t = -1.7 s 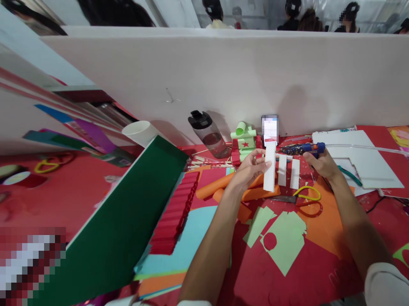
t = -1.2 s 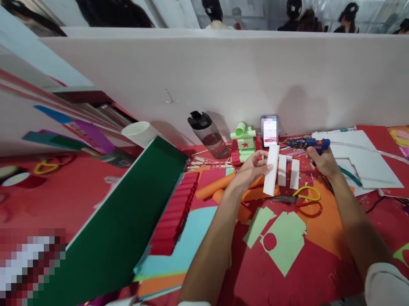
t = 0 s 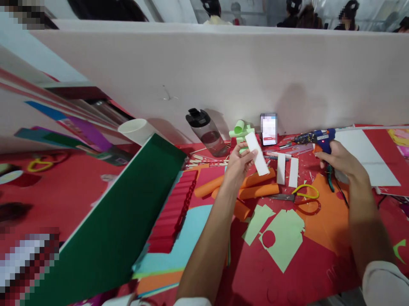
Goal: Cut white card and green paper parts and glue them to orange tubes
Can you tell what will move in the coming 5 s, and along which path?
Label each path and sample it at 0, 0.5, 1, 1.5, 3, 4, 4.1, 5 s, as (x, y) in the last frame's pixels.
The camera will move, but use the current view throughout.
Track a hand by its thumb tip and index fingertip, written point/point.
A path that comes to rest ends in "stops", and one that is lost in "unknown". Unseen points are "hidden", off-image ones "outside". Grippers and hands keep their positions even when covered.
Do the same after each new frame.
blue hot glue gun: (318, 138) (314, 149) (312, 157) (313, 159) (315, 162) stops
white card strip: (257, 154) (257, 153) (258, 153) (258, 153) (290, 134) (305, 139) (306, 137) (307, 141)
orange paper tube: (258, 178) (258, 178) (258, 178) (258, 178) (258, 178) (263, 176) (264, 176) (260, 170)
left hand: (259, 151)/(247, 146) (259, 151)/(247, 146) (260, 152)/(247, 146) (259, 152)/(247, 146) (264, 160)/(258, 150) (263, 179)/(260, 174) (264, 181)/(261, 174) (267, 176)/(266, 158)

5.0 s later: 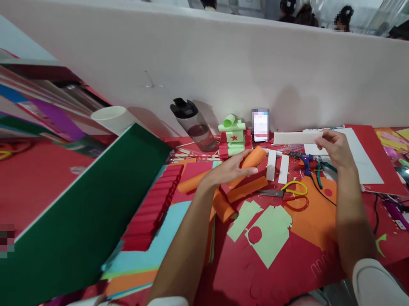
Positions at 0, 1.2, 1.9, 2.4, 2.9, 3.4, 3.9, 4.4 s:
white card strip: (298, 138) (289, 153) (285, 158) (278, 160) (275, 162) (275, 161) (275, 162) hidden
orange paper tube: (248, 165) (253, 168) (256, 170) (258, 169) (261, 168) stops
left hand: (256, 172)/(255, 153) (262, 178)/(264, 163) (263, 180)/(265, 168) (266, 180)/(267, 166) stops
right hand: (315, 138)/(318, 142) (306, 149)/(311, 151) (296, 155)/(300, 154) (282, 158)/(285, 158) (272, 162)/(276, 164) stops

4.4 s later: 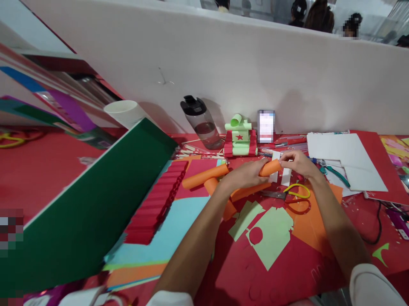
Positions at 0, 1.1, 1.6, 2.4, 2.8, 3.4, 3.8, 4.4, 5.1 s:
white card strip: hidden (277, 153) hidden hidden hidden (287, 150) (278, 153) hidden hidden
orange paper tube: (268, 169) (273, 156) (277, 152) (264, 145) (274, 149) (280, 155) (284, 154) (281, 156) (280, 157)
left hand: (272, 180)/(270, 167) (277, 168)/(278, 161) (281, 171)/(281, 154) (267, 150)/(268, 148) (276, 169)/(279, 154) (280, 170)/(282, 152) (273, 157)/(274, 147) (270, 152)/(269, 156) (253, 141)/(251, 144)
right hand: (278, 163)/(281, 166) (272, 165)/(274, 150) (285, 145)/(286, 138) (280, 153)/(284, 157) (296, 139)/(300, 156) (274, 164)/(275, 146) (276, 160)/(274, 148) (276, 161)/(273, 151) (282, 160)/(271, 153)

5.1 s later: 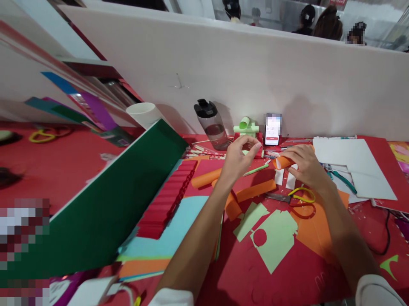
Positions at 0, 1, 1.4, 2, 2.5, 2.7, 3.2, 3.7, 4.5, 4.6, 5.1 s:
left hand: (261, 144)/(259, 147) (269, 152)/(264, 158) (275, 156)/(268, 154) (275, 159)/(278, 158) (274, 153)/(275, 157) (275, 156)/(279, 157) (277, 157)/(276, 160) (261, 143)/(258, 153) (274, 159)/(270, 160) (274, 158)/(270, 160) (274, 159)/(276, 159)
right hand: (288, 163)/(278, 156) (288, 164)/(280, 155) (288, 164)/(280, 156) (287, 168)/(281, 157) (284, 169)/(279, 158) stops

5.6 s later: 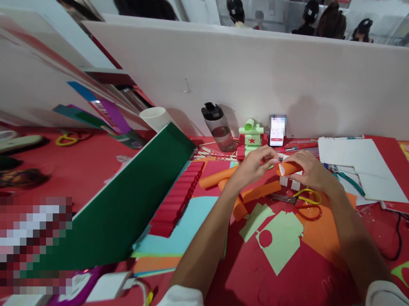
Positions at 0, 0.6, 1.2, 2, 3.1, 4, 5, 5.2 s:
orange paper tube: (291, 167) (295, 166) (299, 161) (304, 156) (316, 148) (299, 157) (294, 158) (290, 164)
left hand: (279, 159)/(277, 163) (281, 169)/(284, 166) (279, 168)/(278, 169) (276, 165)/(279, 167) (265, 155)/(263, 161) (256, 161)/(260, 158) (260, 152)/(256, 163) (253, 158)/(254, 163)
right hand: (286, 174)/(282, 165) (288, 174)/(279, 167) (289, 171)/(280, 167) (294, 164)/(286, 163) (306, 154)/(297, 148) (296, 165)/(287, 163) (290, 166)/(281, 165) (286, 169)/(281, 164)

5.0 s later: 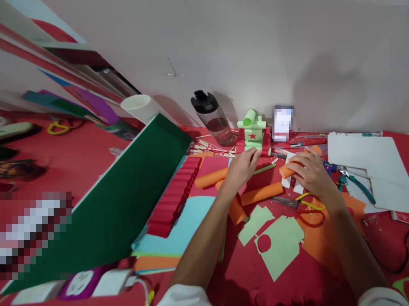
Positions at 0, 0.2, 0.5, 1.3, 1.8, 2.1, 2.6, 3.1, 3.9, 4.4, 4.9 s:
orange paper tube: (300, 162) (295, 168) (296, 171) (271, 175) (268, 175) (268, 182) stops
orange paper tube: (214, 178) (214, 178) (214, 178) (223, 174) (228, 172) (236, 165) (270, 171) (274, 178) (271, 173) (271, 172) (267, 164)
left hand: (261, 151)/(257, 163) (254, 157)/(255, 160) (259, 157)/(254, 164) (233, 170)/(249, 164) (225, 178)/(231, 166) (233, 170)/(241, 156) (267, 168)/(284, 158) (262, 168)/(289, 164) (264, 169)/(292, 169) (264, 169)/(291, 167) (257, 164)/(274, 150)
right hand: (295, 169)/(285, 169) (290, 173)/(285, 168) (289, 178)/(287, 164) (276, 185)/(269, 172) (283, 179)/(273, 171) (281, 180)/(274, 164) (282, 174)/(282, 152) (291, 166)/(291, 166) (294, 169)/(293, 172) (294, 169)/(293, 174) (293, 168)/(294, 171)

